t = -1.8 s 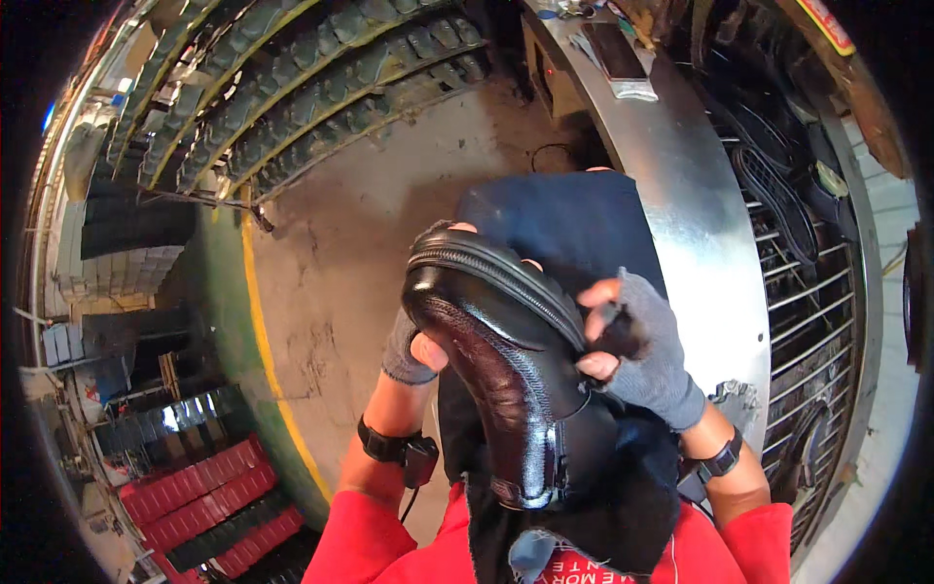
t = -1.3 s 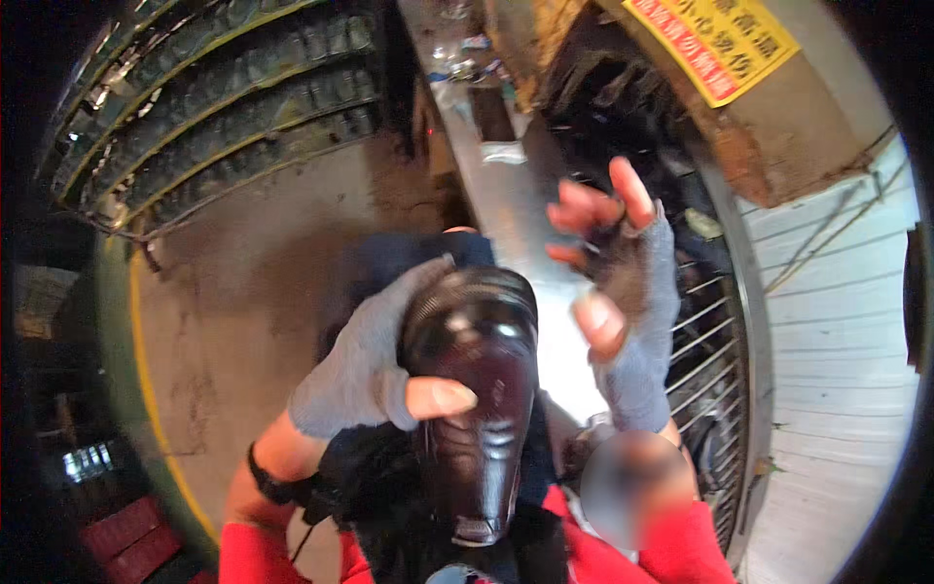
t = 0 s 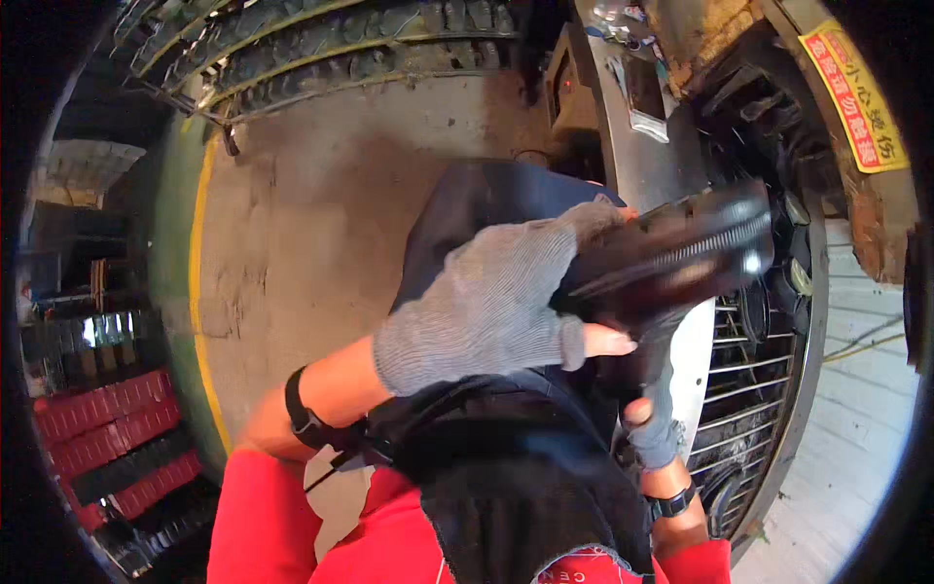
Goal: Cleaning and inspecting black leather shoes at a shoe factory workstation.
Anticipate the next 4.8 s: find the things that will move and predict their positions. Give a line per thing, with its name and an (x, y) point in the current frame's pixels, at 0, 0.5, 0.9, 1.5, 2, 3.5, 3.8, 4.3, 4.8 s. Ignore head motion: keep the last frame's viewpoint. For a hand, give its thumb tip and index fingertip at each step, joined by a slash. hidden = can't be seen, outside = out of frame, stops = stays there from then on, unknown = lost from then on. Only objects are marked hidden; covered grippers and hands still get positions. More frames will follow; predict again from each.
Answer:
black leather shoe upper on last: (657, 299) (523, 275) (544, 233) (551, 195) (577, 216) hidden hidden hidden hidden
black rubber sole: (649, 245) (524, 272) (536, 339) (552, 226) (570, 267) hidden hidden hidden hidden
black leather shoe upper on last: (791, 285) (791, 285) (791, 285) (791, 285) (791, 285) (791, 285) (791, 306) (757, 349) (701, 347)
black rubber sole: (753, 310) (753, 310) (753, 310) (753, 310) (753, 310) (589, 280) (545, 283) (549, 278) (573, 286)
left hand: (602, 342)/(601, 217) (527, 215)/(525, 171) (495, 411)/(522, 350) (544, 240)/(538, 190) (566, 305)/(566, 184) (555, 242)/(566, 255) (526, 272)/(531, 265) (529, 272)/(538, 267) (588, 228)/(590, 186)
right hand: (618, 375)/(615, 319) (576, 206)/(572, 188) (567, 414)/(570, 353) (566, 251)/(581, 214) (636, 283)/(601, 221) (682, 293)/(703, 227) (770, 320)/(785, 290) (775, 354)/(773, 350) (707, 396)/(695, 366)

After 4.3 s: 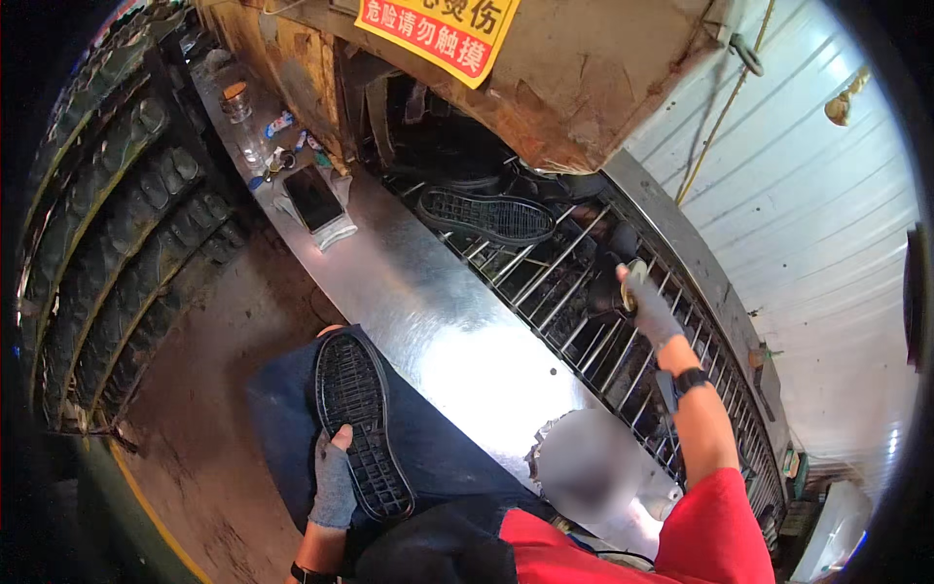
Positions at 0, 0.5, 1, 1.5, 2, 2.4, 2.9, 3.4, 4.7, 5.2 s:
black leather shoe upper on last: (610, 285) (548, 343) (382, 440) (398, 411) (358, 467) (360, 475) (301, 543) (322, 510) (440, 419) (387, 447)
black rubber sole: (362, 426) (398, 414) (372, 437) (336, 384) (330, 337) (349, 339) (294, 440) (329, 399) (405, 378) (409, 426)
left hand: (351, 427)/(360, 413) (327, 402)/(319, 353) (299, 381)/(302, 335) (229, 368)/(259, 324) (221, 405)/(270, 353) (234, 467)/(289, 371) (242, 538)/(196, 432) (268, 514)/(271, 408) (395, 486)/(319, 437) (348, 505)/(342, 471)
right hand: (629, 273)/(628, 267) (586, 374)/(559, 358) (411, 425)/(386, 434) (435, 379)/(386, 413) (417, 408)/(389, 443) (413, 427)/(382, 452) (348, 492)/(379, 483) (395, 476)/(358, 440) (466, 437)/(443, 405) (372, 424)/(359, 377)

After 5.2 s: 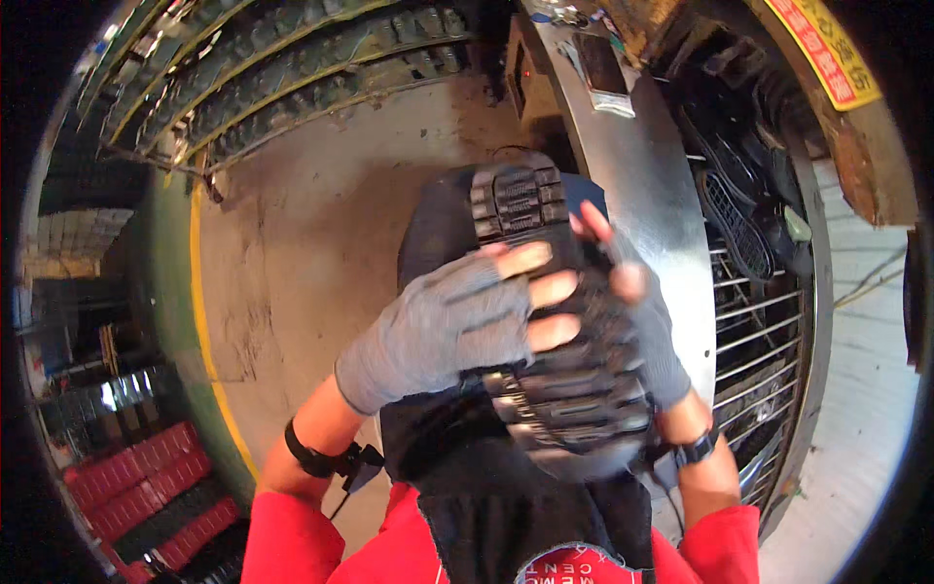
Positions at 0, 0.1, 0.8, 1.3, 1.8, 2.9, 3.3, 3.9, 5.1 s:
black leather shoe upper on last: (591, 314) (538, 289) (543, 271) (549, 248) (560, 251) (798, 434) (798, 434) hidden hidden
black rubber sole: (555, 314) (529, 273) (551, 340) (546, 236) (575, 280) hidden hidden hidden hidden
black leather shoe upper on last: (791, 237) (791, 237) (791, 237) (791, 237) (791, 237) (791, 237) (791, 237) (791, 311) (612, 316)
black rubber sole: (737, 226) (737, 226) (737, 226) (737, 226) (737, 226) (759, 257) (564, 260) (546, 282) (556, 362)
left hand: (523, 349)/(565, 307) (498, 347)/(532, 331) (515, 389)/(531, 325) (533, 263)/(518, 209) (572, 327)/(565, 195) (524, 277)/(539, 262) (548, 224)/(564, 232) (529, 278)/(534, 269) (564, 187)/(605, 149)
right hand: (600, 281)/(588, 234) (576, 253)/(579, 199) (582, 398)/(593, 337) (566, 253)/(574, 214) (641, 283)/(598, 223) (716, 247)/(742, 213) (692, 235)/(710, 161) (767, 359)/(765, 331) (652, 315)/(580, 304)

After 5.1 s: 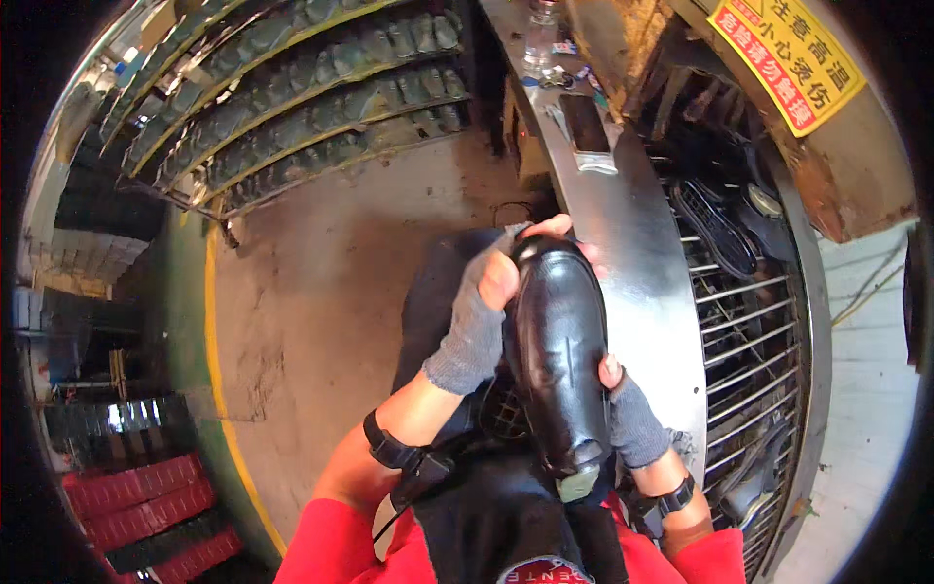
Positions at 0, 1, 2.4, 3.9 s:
black leather shoe upper on last: (559, 358) (539, 344) (473, 391) (595, 338)
black rubber sole: (504, 394) (511, 225) (492, 291) (552, 285)
left hand: (515, 256)/(557, 216) (472, 188)/(545, 192) (422, 347)/(463, 270) (589, 384)/(530, 267)
right hand: (608, 354)/(553, 350) (605, 331)/(544, 340) (549, 389)/(542, 339) (605, 436)/(620, 333)

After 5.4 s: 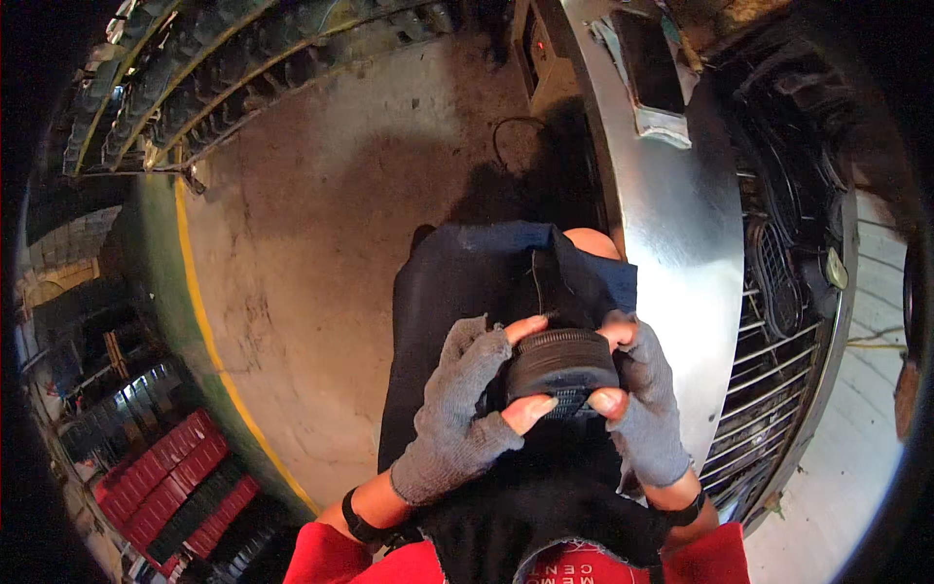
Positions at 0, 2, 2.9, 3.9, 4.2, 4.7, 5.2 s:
black leather shoe upper on last: (562, 304) (748, 473) hidden hidden hidden hidden hidden
black rubber sole: (560, 372) (737, 464) hidden hidden hidden hidden hidden
black leather shoe upper on last: (822, 280) (822, 280) (822, 280) (781, 363) (759, 380) (565, 533) (675, 428)
black rubber sole: (773, 277) (773, 277) (563, 298) (542, 338) (540, 351) (501, 423) (545, 343)
left hand: (549, 401)/(534, 321) (542, 371)/(560, 346) (580, 344)/(595, 313) (537, 354)/(548, 338) (517, 356)/(511, 314) (460, 410)/(627, 366) (564, 311)/(570, 254)
right hand: (585, 394)/(596, 335) (753, 478)/(761, 463) (679, 403)/(700, 333) (790, 362)/(796, 350) (775, 388)/(762, 369) (655, 491)/(592, 397) (716, 431)/(654, 385)

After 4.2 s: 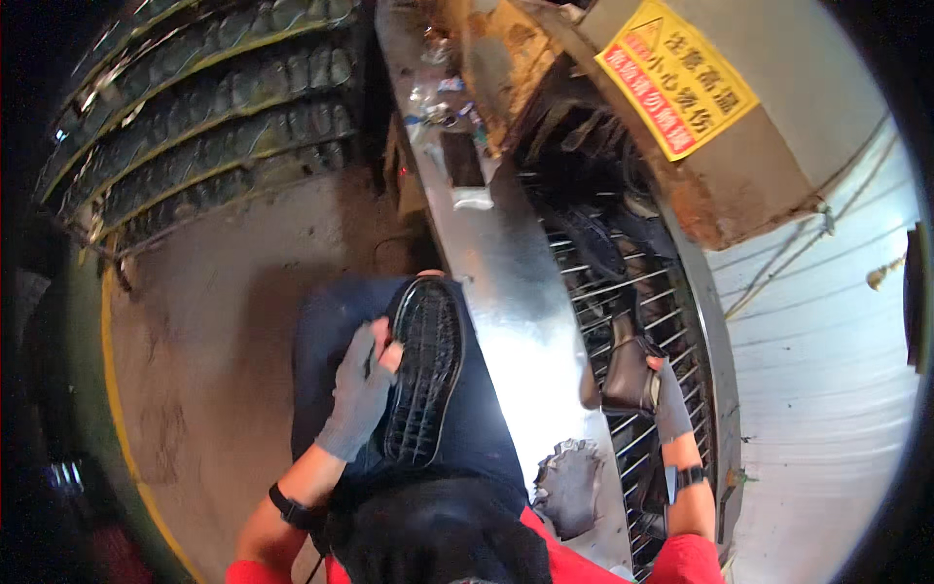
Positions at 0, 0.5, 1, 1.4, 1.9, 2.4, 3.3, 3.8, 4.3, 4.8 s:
black leather shoe upper on last: (630, 358) (440, 390) (524, 354) (469, 360) (447, 379) (405, 388) (463, 408) (473, 318) (516, 380) (418, 379)
black rubber sole: (422, 372) (395, 406) (427, 371) (401, 320) (424, 269) (397, 293) (461, 307) (432, 256) (464, 345) (413, 366)
left hand: (397, 351)/(391, 330) (351, 275)/(436, 262) (425, 314)/(421, 274) (359, 231)/(418, 219) (383, 243)/(456, 242) (395, 410)/(365, 257) (453, 392)/(458, 286) (483, 299)/(410, 233) (487, 424)/(416, 335) (391, 424)/(423, 410)
right hand: (650, 358)/(633, 354) (518, 381)/(457, 362) (564, 352)/(510, 355) (517, 342)/(441, 362) (508, 357)/(441, 364) (449, 375)/(420, 398) (527, 323)/(561, 235) (485, 444)/(504, 327) (575, 386)/(520, 379) (440, 330)/(439, 293)

